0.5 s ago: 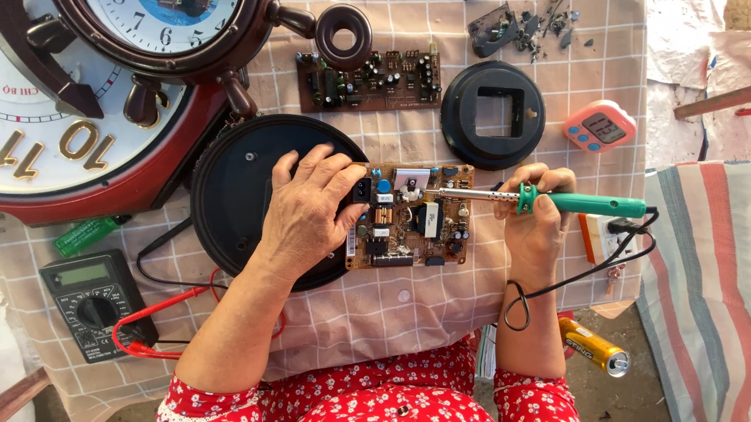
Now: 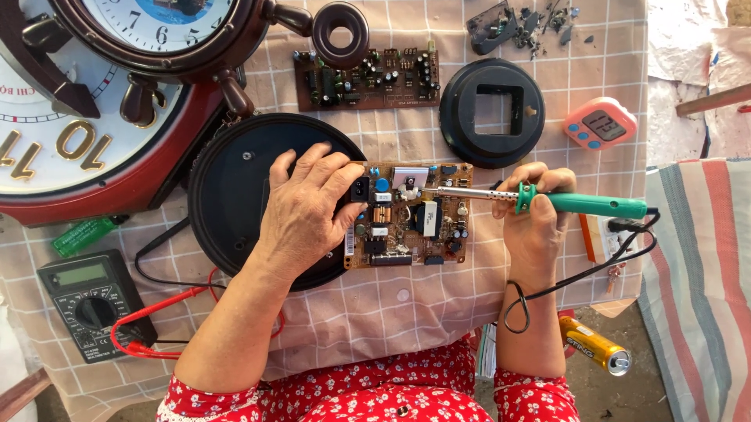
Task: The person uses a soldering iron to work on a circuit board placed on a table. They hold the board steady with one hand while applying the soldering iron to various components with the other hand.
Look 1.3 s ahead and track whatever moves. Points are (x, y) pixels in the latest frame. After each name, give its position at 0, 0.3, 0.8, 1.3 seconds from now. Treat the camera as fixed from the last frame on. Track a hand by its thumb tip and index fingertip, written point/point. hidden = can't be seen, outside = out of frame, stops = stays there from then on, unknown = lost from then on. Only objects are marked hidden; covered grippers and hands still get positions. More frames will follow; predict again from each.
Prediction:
green-handled soldering iron: (540, 200) (539, 204) (551, 215) (542, 197)
right hand: (544, 198)/(544, 192) (543, 200)/(544, 195) (558, 211)/(563, 208) (533, 204)/(528, 197)

